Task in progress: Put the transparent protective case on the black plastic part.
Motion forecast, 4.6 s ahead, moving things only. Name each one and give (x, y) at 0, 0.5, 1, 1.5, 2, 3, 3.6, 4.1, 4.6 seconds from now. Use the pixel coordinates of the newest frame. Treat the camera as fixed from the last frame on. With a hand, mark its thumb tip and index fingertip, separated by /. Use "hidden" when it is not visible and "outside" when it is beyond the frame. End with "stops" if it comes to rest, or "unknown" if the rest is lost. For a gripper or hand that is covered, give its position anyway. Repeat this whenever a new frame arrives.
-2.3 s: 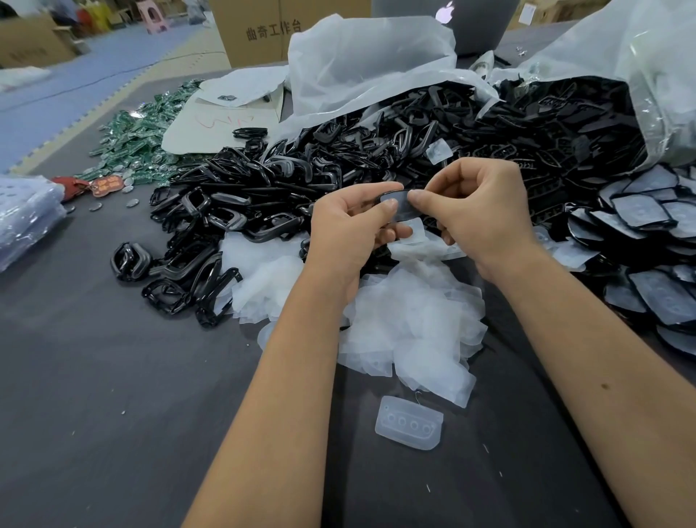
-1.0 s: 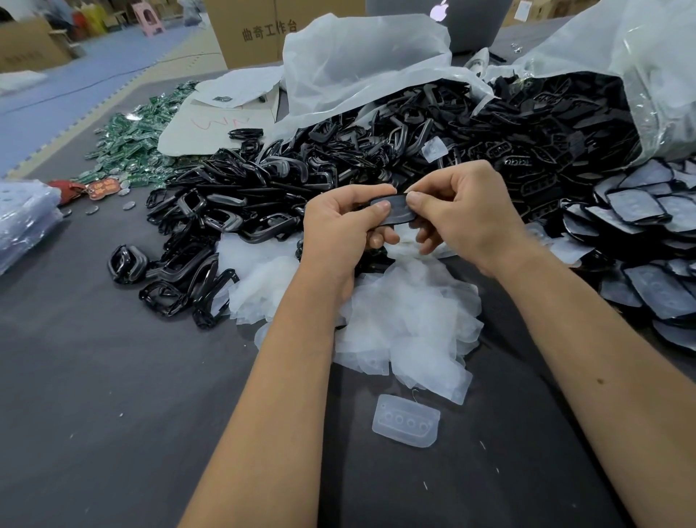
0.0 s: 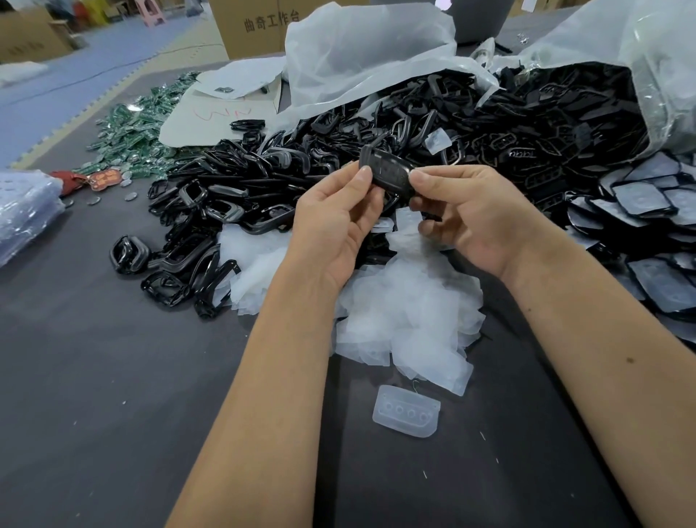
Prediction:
black key fob shell with translucent cover: (387, 172) (384, 174) (386, 190) (394, 186) (386, 184) (382, 183) (393, 196) (379, 190) (380, 170)
left hand: (373, 179)/(376, 171) (368, 180)/(376, 176) (370, 175)/(380, 190) (381, 188)/(356, 186) (373, 174)/(364, 182) (364, 175)/(362, 182) (382, 191)/(377, 187) (365, 180)/(367, 187) (368, 170)/(374, 168)
right hand: (404, 185)/(402, 186) (409, 186)/(409, 164) (416, 191)/(407, 183) (415, 179)/(417, 179) (402, 180)/(408, 185) (399, 182)/(406, 185) (414, 192)/(414, 192) (394, 198)/(390, 183) (405, 185)/(393, 178)

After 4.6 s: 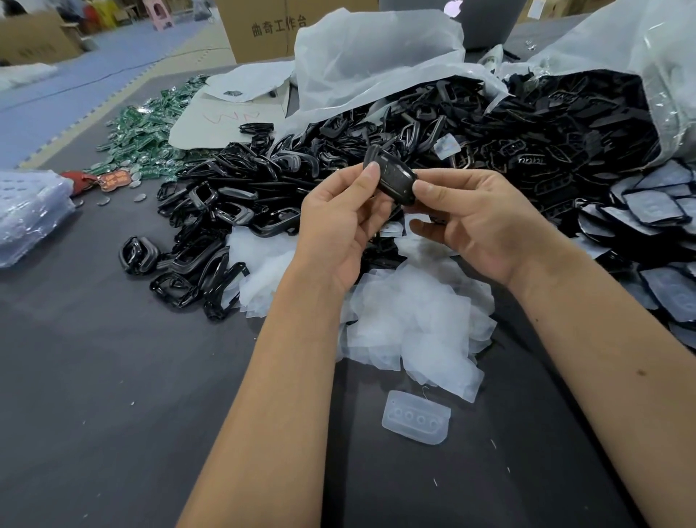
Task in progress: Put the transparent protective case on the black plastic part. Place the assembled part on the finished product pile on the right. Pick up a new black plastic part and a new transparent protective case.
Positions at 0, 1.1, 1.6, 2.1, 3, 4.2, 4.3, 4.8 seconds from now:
black key fob shell with translucent cover: (390, 175) (421, 178) hidden hidden hidden hidden hidden hidden
glossy black plastic shell frame: hidden hidden hidden hidden (403, 200) (377, 199) (377, 201) (392, 190)
left hand: (378, 175)/(384, 173) (407, 175)/(412, 182) outside (496, 188)/(496, 196) (414, 202)/(410, 186) (391, 207)/(358, 186) (391, 206)/(362, 185) (399, 204)/(377, 178)
right hand: (416, 191)/(403, 184) (442, 193)/(441, 168) outside/(676, 183) (550, 185)/(503, 174) (489, 240)/(503, 214) (427, 201)/(447, 194) (424, 205)/(444, 196) (425, 206)/(441, 199)

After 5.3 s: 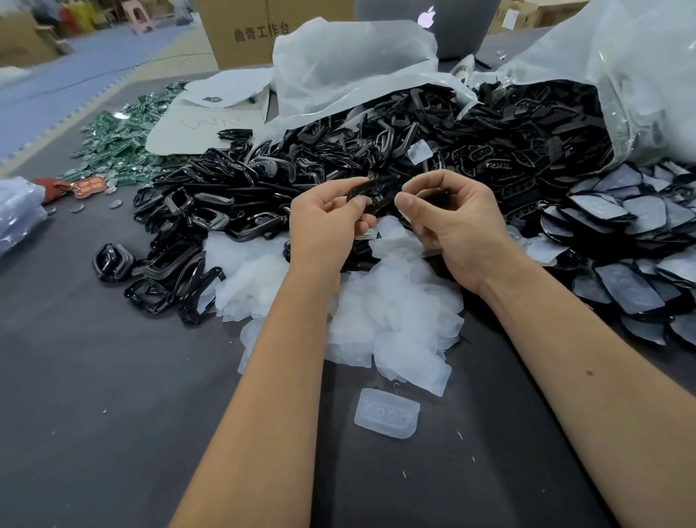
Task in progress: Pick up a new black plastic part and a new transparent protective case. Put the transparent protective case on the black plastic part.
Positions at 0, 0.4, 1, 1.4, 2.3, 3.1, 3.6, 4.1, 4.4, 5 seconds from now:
glossy black plastic shell frame: (373, 195) (368, 193) (377, 202) (385, 206) (387, 195) (344, 193) (358, 203) stops
flat black plastic button insert: (433, 197) (431, 190) (394, 200) (389, 206) (391, 193) (347, 192) (361, 202) stops
translucent silicone protective case: hidden hidden hidden hidden hidden (396, 226) (420, 183) (428, 196) (426, 203) (394, 206)
left hand: (358, 205)/(368, 184) (344, 200)/(348, 181) (356, 209)/(373, 188) (361, 211)/(385, 193) (381, 209)/(384, 193) (333, 201)/(337, 181) (349, 211)/(355, 190) (353, 214)/(360, 193) (351, 213)/(360, 191) (346, 214)/(352, 193)
right hand: (395, 198)/(406, 194) (426, 197)/(424, 183) (394, 210)/(392, 196) (398, 199)/(406, 198) (393, 201)/(412, 199) (379, 230)/(397, 215) (414, 194)/(412, 192) (395, 200)/(431, 196) (408, 156)/(415, 194) (395, 200)/(396, 191)

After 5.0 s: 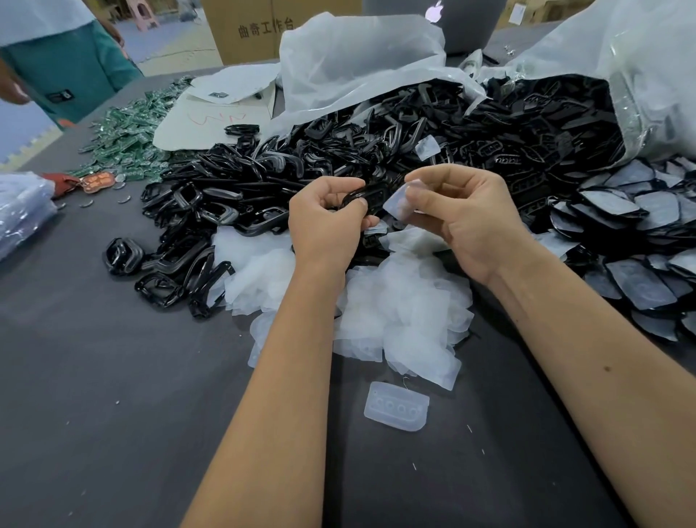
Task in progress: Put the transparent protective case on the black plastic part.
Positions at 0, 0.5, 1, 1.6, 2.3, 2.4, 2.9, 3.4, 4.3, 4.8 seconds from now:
glossy black plastic shell frame: (368, 199) (377, 201) (385, 203) (389, 201) (393, 199) (393, 198) (395, 204) (381, 202) (382, 179) (387, 178)
translucent silicone protective case: (403, 200) (392, 196) (392, 203) (393, 201) (396, 199) (395, 198) (396, 204) (383, 202) hidden hidden
left hand: (355, 208)/(361, 188) (367, 217)/(384, 188) (365, 213)/(393, 187) (386, 203)/(393, 188) (385, 196)/(396, 182) (392, 200)/(397, 182) (383, 207)/(390, 189) (371, 209)/(377, 191) (364, 177)/(374, 176) (362, 179)/(374, 181)
right hand: (404, 194)/(406, 185) (403, 191)/(405, 192) (404, 192)/(419, 198) (406, 188)/(422, 197) (404, 189)/(411, 197) (405, 189)/(411, 197) (415, 191)/(408, 200) (426, 202)/(403, 172) (404, 195)/(390, 189) (406, 200)/(407, 173)

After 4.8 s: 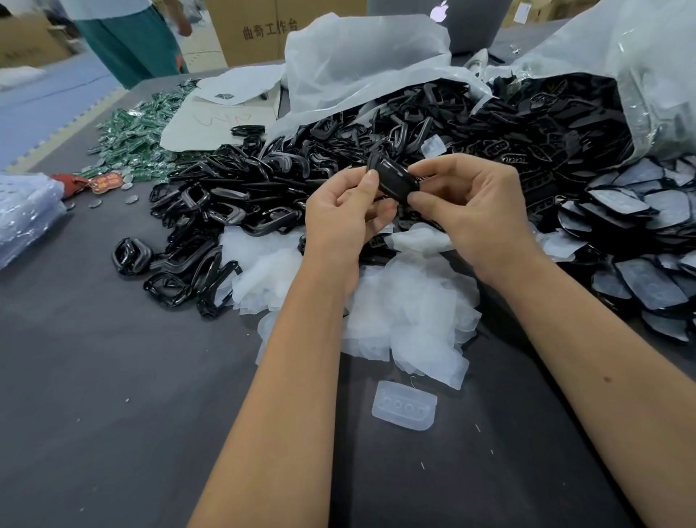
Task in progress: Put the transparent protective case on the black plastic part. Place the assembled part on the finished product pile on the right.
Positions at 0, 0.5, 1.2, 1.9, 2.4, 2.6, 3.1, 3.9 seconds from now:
glossy black plastic shell frame: (393, 177) (396, 199) (398, 186) (396, 191) (401, 200) (401, 200) (396, 206) (393, 189)
left hand: (368, 179)/(380, 181) (389, 203)/(381, 190) (390, 184)/(378, 186) (382, 187)/(377, 196) (389, 195)/(380, 191) (385, 197)/(379, 195) (384, 204)/(379, 202) (381, 182)/(388, 180)
right hand: (412, 200)/(414, 173) (433, 176)/(421, 181) (414, 180)/(417, 187) (413, 186)/(415, 190) (419, 192)/(415, 195) (432, 190)/(415, 197) (415, 193)/(413, 184) (415, 190)/(403, 189)

